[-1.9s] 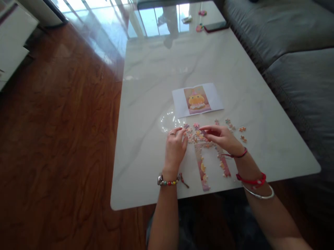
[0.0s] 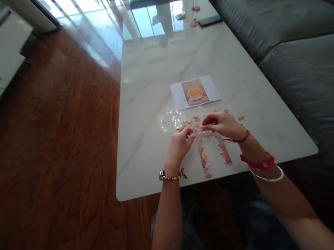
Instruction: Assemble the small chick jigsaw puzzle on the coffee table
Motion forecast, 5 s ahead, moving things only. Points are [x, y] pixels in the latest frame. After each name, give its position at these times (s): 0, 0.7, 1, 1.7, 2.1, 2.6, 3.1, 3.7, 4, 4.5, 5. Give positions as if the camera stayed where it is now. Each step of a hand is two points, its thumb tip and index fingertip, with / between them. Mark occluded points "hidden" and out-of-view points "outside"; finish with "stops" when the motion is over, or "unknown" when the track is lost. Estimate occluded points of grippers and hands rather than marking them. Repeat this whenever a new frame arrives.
purple puzzle edge piece: [201, 128] [214, 174] stops
purple puzzle edge piece: hidden [207, 118] [207, 118] [207, 118] [207, 118] [207, 118] [205, 116] [219, 170] stops
left hand: [194, 137]/[194, 134] [209, 175]/[207, 173] [208, 173]/[208, 172] [209, 171]/[207, 169] [210, 172]/[207, 169] [192, 143]/[190, 147] [179, 137]/[180, 137] [214, 172]/[216, 169] [212, 169]/[213, 167] [216, 171]/[214, 167] [196, 147]/[195, 148]
right hand: [201, 130]/[202, 129] [217, 172]/[215, 173] [215, 170]/[215, 173] [215, 173]/[217, 176] [214, 174]/[215, 175] [227, 132]/[225, 133] [204, 118]/[204, 116] [222, 171]/[220, 174] [223, 171]/[220, 174] [222, 168]/[223, 169] [198, 125]/[192, 123]

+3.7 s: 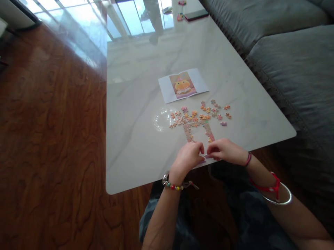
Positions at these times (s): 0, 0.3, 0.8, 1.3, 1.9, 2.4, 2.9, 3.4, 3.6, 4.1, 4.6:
pink-purple puzzle edge piece: [184, 110] [184, 110] [184, 110] [182, 112] [184, 111] [195, 121] [205, 139] [215, 153] [213, 155] stops
left hand: [202, 159]/[203, 156] [200, 157]/[202, 155] [204, 158]/[202, 155] [184, 136]/[183, 137] [180, 134]/[181, 135] [186, 127]/[187, 126] [206, 140]/[204, 143] [202, 162]/[201, 162] [213, 174]/[212, 161] stops
right hand: [209, 157]/[208, 160] [211, 158]/[208, 161] [209, 154]/[210, 156] [186, 116]/[181, 115] [186, 113]/[185, 111] [194, 120]/[193, 119] [205, 143]/[204, 138] [217, 156]/[213, 154] [216, 155]/[213, 155] [215, 157]/[211, 158] [215, 158]/[212, 157]

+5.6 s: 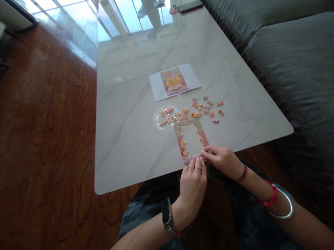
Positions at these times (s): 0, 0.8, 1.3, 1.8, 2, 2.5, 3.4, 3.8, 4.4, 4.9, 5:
left hand: [200, 171]/[203, 159] [199, 170]/[202, 160] [200, 171]/[203, 160] [200, 170]/[203, 158] [201, 170]/[204, 160] [173, 124]/[168, 112] [162, 124]/[145, 110] [160, 124]/[146, 110] [161, 127]/[158, 117] [166, 124]/[165, 114] [167, 124]/[165, 114]
right hand: [206, 156]/[202, 155] [205, 162]/[201, 158] [205, 162]/[200, 159] [208, 161]/[203, 159] [206, 160]/[203, 161] [213, 117]/[206, 115] [207, 116]/[202, 114] [210, 115]/[205, 114] [215, 115]/[212, 110] [207, 118]/[201, 115] [207, 118]/[201, 116]

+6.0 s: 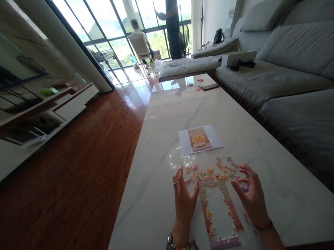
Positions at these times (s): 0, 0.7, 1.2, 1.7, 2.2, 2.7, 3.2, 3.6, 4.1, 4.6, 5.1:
purple puzzle corner piece: [245, 190] [245, 190] [245, 190] [245, 190] [245, 190] [245, 190] [245, 190] [245, 190] [245, 190] [247, 188] [249, 218]
left hand: [194, 182]/[182, 167] [191, 181]/[181, 167] [183, 184]/[185, 183] [185, 183]/[186, 180] [185, 183]/[185, 181] [183, 183]/[184, 181] [202, 178]/[185, 162] [192, 176]/[192, 176] [194, 188]/[193, 199] [197, 184]/[196, 195] [236, 234]/[236, 229]
right hand: [233, 182]/[244, 165] [234, 181]/[237, 167] [247, 184]/[247, 185] [248, 183]/[249, 176] [250, 182]/[249, 178] [247, 182]/[247, 178] [230, 177]/[245, 157] [243, 174]/[244, 167] [255, 187]/[255, 189] [247, 189]/[247, 187] [251, 220]/[248, 217]

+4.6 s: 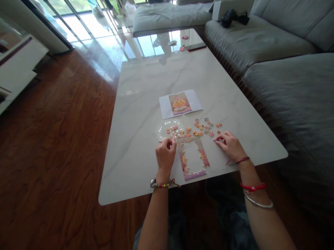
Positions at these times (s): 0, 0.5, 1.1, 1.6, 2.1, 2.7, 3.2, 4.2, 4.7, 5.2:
purple puzzle corner piece: [216, 140] [213, 159] [207, 172] stops
pink puzzle edge piece: [211, 134] [211, 134] [211, 134] [211, 134] [211, 134] [211, 134] [210, 139] [207, 168] stops
left hand: [173, 141]/[172, 149] [201, 169]/[202, 167] [206, 187]/[210, 175] [204, 186]/[210, 175] [205, 185]/[208, 176] [206, 181]/[208, 173] [205, 187]/[210, 174] stops
right hand: [216, 142]/[216, 141] [214, 160]/[213, 159] [212, 175]/[207, 174] [211, 175]/[208, 176] [211, 178]/[207, 176] [214, 148]/[209, 144] [208, 143]/[209, 141] [208, 172]/[207, 170] [210, 171]/[205, 167] [209, 169]/[208, 170]

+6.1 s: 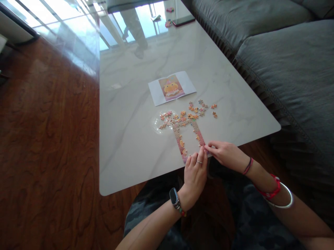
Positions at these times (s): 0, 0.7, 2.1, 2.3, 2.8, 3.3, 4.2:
left hand: [203, 165]/[205, 150] [203, 162]/[203, 148] [181, 145]/[176, 131] [182, 145]/[176, 129] [182, 145]/[176, 129] [177, 139]/[173, 125] [160, 127]/[161, 124]
right hand: [211, 153]/[204, 151] [208, 152]/[204, 151] [198, 144]/[191, 129] [198, 145]/[192, 131] [198, 145]/[189, 128] [195, 125]/[191, 116] [193, 114]/[192, 115]

